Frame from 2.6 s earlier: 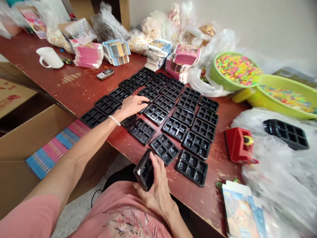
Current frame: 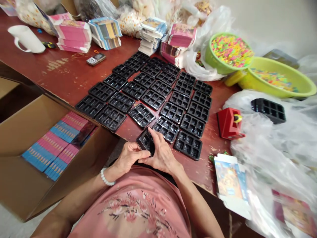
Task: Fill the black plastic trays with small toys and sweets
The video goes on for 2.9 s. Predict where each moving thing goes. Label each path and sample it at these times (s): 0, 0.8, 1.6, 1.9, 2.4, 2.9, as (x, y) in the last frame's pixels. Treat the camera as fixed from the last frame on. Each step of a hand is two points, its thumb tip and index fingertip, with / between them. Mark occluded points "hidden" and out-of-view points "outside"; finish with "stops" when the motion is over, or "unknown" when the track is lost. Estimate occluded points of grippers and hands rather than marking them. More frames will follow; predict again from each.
black plastic tray: (148, 141) (160, 138) (143, 152) (180, 162) (183, 169) (186, 168)
black plastic tray: hidden hidden hidden (144, 152) (152, 147) hidden
left hand: (150, 152)/(143, 156) (130, 140)/(129, 146) (147, 163)/(140, 168) (143, 162)/(140, 163) (150, 155)/(148, 162) (151, 163)/(146, 167)
right hand: (141, 158)/(149, 127) (153, 148)/(164, 120) (134, 164)/(148, 133) (164, 173)/(177, 143) (175, 181)/(177, 159) (169, 175)/(171, 163)

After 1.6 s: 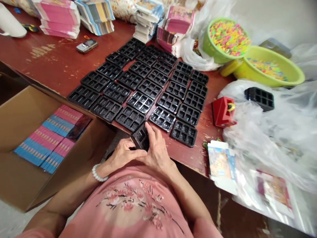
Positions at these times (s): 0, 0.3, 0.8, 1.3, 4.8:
black plastic tray: (142, 137) (173, 145) (173, 151) (169, 147) (174, 155)
black plastic tray: hidden (142, 140) (153, 136) stops
left hand: (146, 150)/(139, 155) (142, 150)/(139, 151) (148, 143)/(146, 150) (150, 151)/(145, 155) (303, 77)/(294, 90)
right hand: (133, 152)/(145, 122) (162, 159)/(174, 130) (172, 166)/(174, 147) (167, 161)/(168, 151) outside

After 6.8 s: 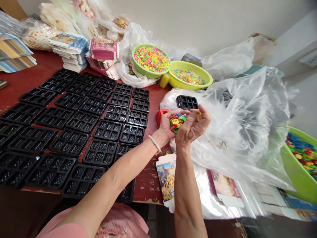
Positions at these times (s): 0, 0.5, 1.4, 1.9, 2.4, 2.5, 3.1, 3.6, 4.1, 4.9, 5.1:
handful of colourful small plastic toys: (177, 123) (157, 119) (72, 123) (90, 121) (96, 130) (96, 131) (104, 127) (95, 129) (104, 135) (102, 135) (91, 137)
small yellow plastic toy: hidden (190, 98) (136, 89) stops
small yellow plastic toy: hidden hidden (145, 90) (137, 100) stops
small red plastic toy: hidden hidden hidden hidden hidden hidden (105, 116) (134, 109) (128, 111) stops
small yellow plastic toy: hidden hidden hidden hidden hidden hidden hidden hidden (114, 125) (122, 127) (124, 128)
left hand: (178, 112)/(182, 111) (153, 111)/(157, 109) (77, 115)/(80, 110) (91, 113)/(96, 111) (99, 118)/(99, 119) (99, 119)/(100, 120) (105, 116)/(108, 118) (97, 117)/(102, 117) (106, 124)/(111, 124) (99, 125)/(102, 124) (89, 129)/(92, 126)
right hand: (194, 114)/(198, 104) (186, 94)/(188, 86) (140, 87)/(140, 84) (129, 97)/(128, 94) (96, 119)/(88, 119) (98, 119)/(91, 119) (106, 118)/(98, 117) (134, 109)/(133, 107) (111, 122)/(110, 121) (102, 137)/(95, 130) (92, 139)/(85, 132)

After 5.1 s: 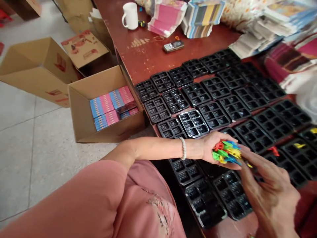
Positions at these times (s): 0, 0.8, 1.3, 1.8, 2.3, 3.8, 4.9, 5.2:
handful of colourful small plastic toys: (227, 152) (235, 160) (234, 159) (176, 137) (191, 146) (197, 131) (202, 126) (209, 127)
small blue plastic toy: hidden (252, 160) (231, 182) stops
small yellow plastic toy: hidden hidden (263, 190) (199, 193) hidden hidden (203, 191) (203, 191)
small green plastic toy: hidden hidden hidden hidden hidden (190, 135) (205, 147) (209, 150)
small blue plastic toy: hidden hidden hidden hidden hidden hidden (208, 140) (208, 149)
left hand: (237, 145)/(248, 147) (245, 150)/(255, 157) (250, 153)/(263, 161) (188, 128)/(199, 132) (196, 135)/(205, 139) (200, 121)/(212, 123) (207, 120)/(219, 118) (212, 118)/(223, 118)
right hand: (238, 161)/(237, 147) (263, 172)/(259, 171) (269, 199)/(265, 195) (208, 203)/(207, 200) (182, 162)/(181, 152) (200, 143)/(196, 134) (215, 138)/(211, 132) (228, 134)/(223, 129)

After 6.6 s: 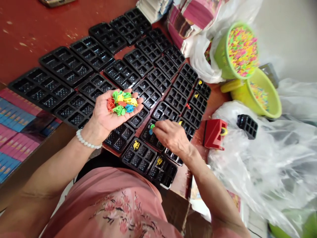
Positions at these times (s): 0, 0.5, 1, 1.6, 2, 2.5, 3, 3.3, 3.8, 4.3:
handful of colourful small plastic toys: (122, 102) (134, 107) (137, 108) (143, 105) (141, 105) (148, 104) (150, 99) (148, 99) (148, 97) (147, 93)
small blue plastic toy: (151, 132) (165, 121) (164, 114) (164, 108) stops
small blue plastic toy: hidden hidden (144, 113) (174, 93) stops
small blue plastic toy: hidden hidden hidden (149, 109) (148, 109) (178, 89) (184, 78) stops
small yellow plastic toy: hidden hidden hidden hidden hidden hidden hidden (161, 98) (193, 64) (193, 60)
left hand: (120, 90)/(128, 88) (133, 95)/(141, 94) (138, 97)/(147, 94) (142, 94)/(149, 91) (141, 94)/(150, 91) (149, 93)/(157, 91) (149, 89)/(158, 87) (148, 88)/(156, 85) (148, 88)/(157, 85) (146, 81)/(157, 80)
right hand: (156, 128)/(155, 129) (157, 112)/(153, 107) (146, 118)/(142, 110) (176, 93)/(174, 88) (151, 111)/(149, 108) (179, 89)/(177, 91) (188, 77)/(186, 77) (162, 96)/(159, 91) (190, 68)/(189, 67) (167, 75)/(163, 71)

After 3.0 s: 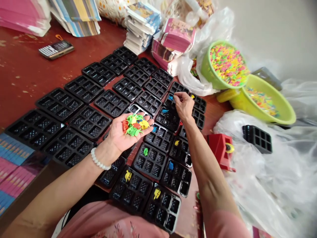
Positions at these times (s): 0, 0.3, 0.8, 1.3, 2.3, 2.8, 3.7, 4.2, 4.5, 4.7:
handful of colourful small plastic toys: (135, 124) (133, 125) (133, 122) (132, 118) (131, 116) (130, 114) (125, 116) (124, 114) (125, 120) (127, 120)
small yellow plastic toy: hidden (143, 124) (176, 85) (174, 82) stops
small green plastic toy: hidden hidden hidden hidden (135, 104) (135, 101) (162, 70) (155, 64) stops
left hand: (133, 115)/(142, 112) (133, 114)/(139, 111) (132, 113)/(141, 110) (131, 107)/(140, 106) (132, 104)/(139, 100) (132, 104)/(136, 100) (132, 108)/(132, 102) (130, 105)/(131, 101) (131, 111)/(130, 108) (133, 111)/(135, 107)
right hand: (175, 96)/(173, 95) (145, 121)/(143, 116) (173, 89)/(173, 87) (149, 100)/(145, 96) (141, 104)/(138, 106) (141, 105)/(137, 107) (166, 70)/(163, 71) (142, 89)/(139, 87) (131, 108)/(125, 106) (136, 105)/(132, 106)

